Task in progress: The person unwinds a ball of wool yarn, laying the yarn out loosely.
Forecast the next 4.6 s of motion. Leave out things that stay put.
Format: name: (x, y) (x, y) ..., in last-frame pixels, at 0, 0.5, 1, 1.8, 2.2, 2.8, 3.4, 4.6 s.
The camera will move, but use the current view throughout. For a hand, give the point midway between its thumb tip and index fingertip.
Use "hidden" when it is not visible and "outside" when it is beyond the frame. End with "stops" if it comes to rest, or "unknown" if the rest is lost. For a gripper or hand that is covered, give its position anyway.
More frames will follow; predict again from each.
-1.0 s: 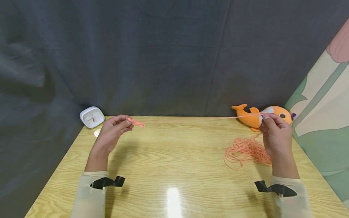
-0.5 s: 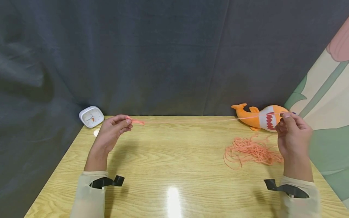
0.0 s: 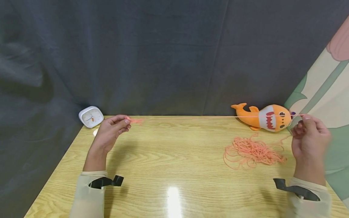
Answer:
left hand: (134, 120) (134, 120) (128, 118) (126, 117) (129, 118) (131, 119) (132, 118) (135, 120)
right hand: (305, 115) (316, 118) (333, 125) (322, 127) (305, 119) (212, 118) (166, 128) (180, 126)

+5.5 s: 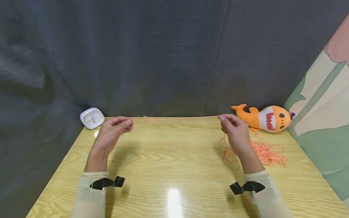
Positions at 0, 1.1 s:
right hand: (223, 118) (278, 116)

